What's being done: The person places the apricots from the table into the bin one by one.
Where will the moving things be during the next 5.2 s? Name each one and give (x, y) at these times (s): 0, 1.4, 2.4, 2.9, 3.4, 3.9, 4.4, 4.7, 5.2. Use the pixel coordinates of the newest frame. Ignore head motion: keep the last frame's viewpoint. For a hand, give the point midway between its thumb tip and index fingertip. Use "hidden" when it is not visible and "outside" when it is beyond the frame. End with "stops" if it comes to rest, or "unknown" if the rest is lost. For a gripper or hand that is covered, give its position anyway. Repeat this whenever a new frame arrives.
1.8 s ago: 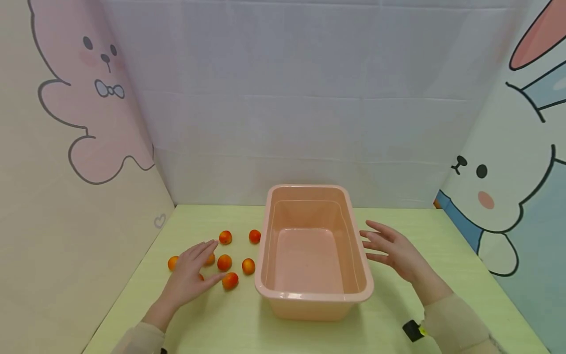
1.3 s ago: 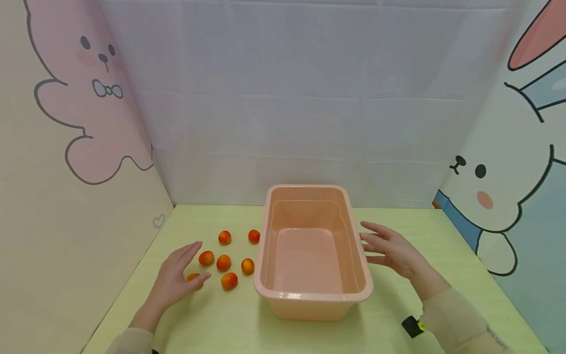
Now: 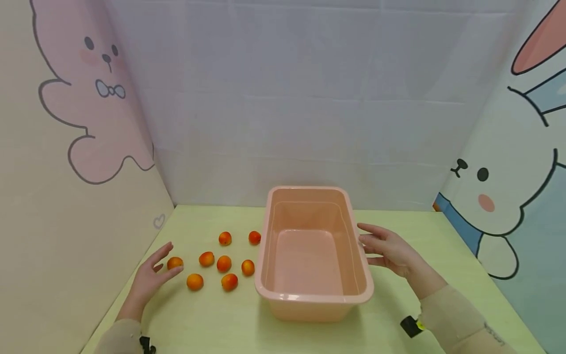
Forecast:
orange apricot: (175, 264) (175, 264) (173, 263) (182, 248) (204, 232) (229, 219) (257, 202) (279, 190) (313, 183)
left hand: (175, 253) (176, 262) (174, 262) (182, 246) (203, 230) (230, 218) (258, 202) (279, 192) (314, 184)

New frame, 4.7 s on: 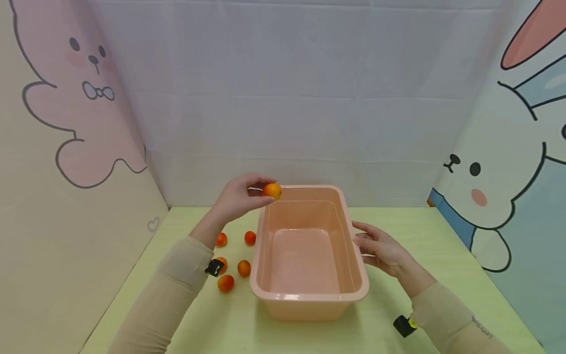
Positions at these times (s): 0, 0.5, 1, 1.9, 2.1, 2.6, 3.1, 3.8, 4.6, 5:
orange apricot: (272, 191) (307, 183) (320, 190) (318, 214) (318, 218) (317, 247) stops
left hand: (273, 192) (308, 183) (322, 189) (319, 216) (318, 220) (322, 218) (325, 195) (270, 188) (223, 230) (207, 252)

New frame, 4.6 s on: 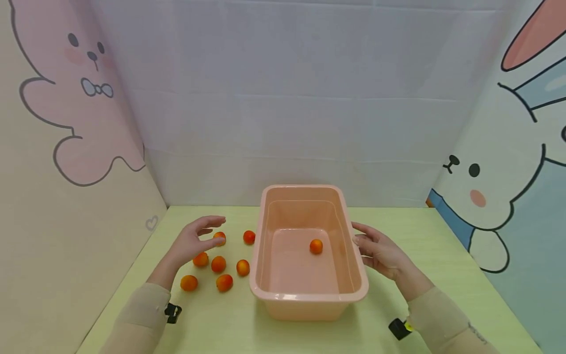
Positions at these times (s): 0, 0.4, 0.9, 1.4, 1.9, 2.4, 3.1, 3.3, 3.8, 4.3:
orange apricot: (189, 283) (189, 283) (189, 283) (189, 284) (190, 284) (199, 269) (226, 236) (234, 230) (255, 210) (281, 182)
left hand: (223, 229) (206, 251) (195, 269) (193, 280) (193, 282) (201, 268) (228, 236) (236, 229) (258, 211) (283, 185)

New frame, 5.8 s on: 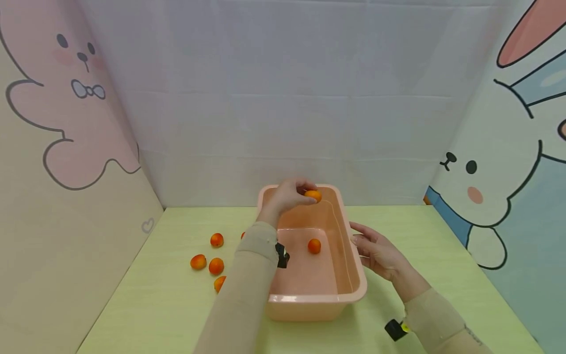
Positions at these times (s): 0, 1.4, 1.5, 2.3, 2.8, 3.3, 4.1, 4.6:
orange apricot: (312, 197) (291, 257) stops
left hand: (315, 196) (315, 186) (316, 182) (293, 165) (251, 183) (234, 211) (201, 244) (197, 253)

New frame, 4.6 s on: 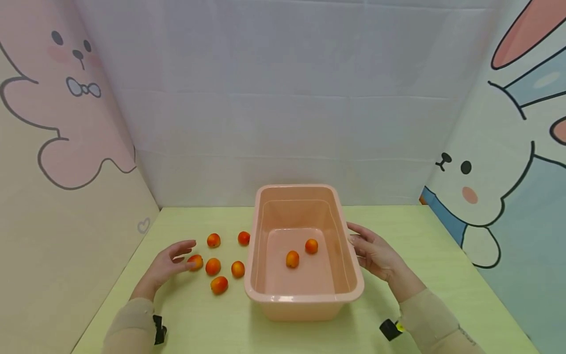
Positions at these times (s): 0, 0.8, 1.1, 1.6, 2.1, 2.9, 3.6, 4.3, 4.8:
orange-red apricot: (195, 263) (196, 261) (195, 260) (194, 243) (207, 213) (256, 177) (301, 174) (305, 195) (302, 202)
left hand: (194, 253) (198, 258) (198, 261) (196, 242) (209, 213) (259, 179) (304, 175) (307, 195) (304, 202)

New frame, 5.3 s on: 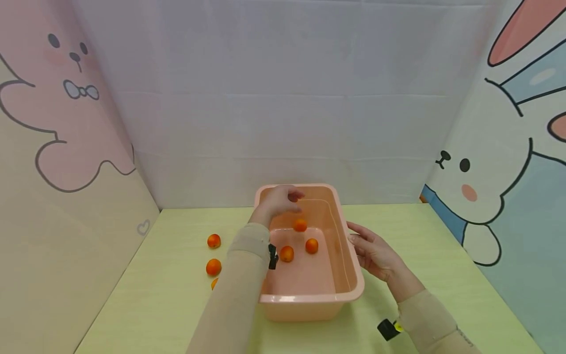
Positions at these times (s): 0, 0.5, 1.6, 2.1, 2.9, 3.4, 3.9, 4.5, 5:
orange-red apricot: (300, 225) (297, 247) stops
orange-red apricot: (213, 267) (213, 267) (213, 267) (213, 267) (213, 267) (212, 267) (210, 269) (210, 252) (224, 231)
left hand: (302, 203) (302, 187) (245, 188) (229, 221) (217, 258) (215, 266) (212, 269) (212, 251) (226, 231)

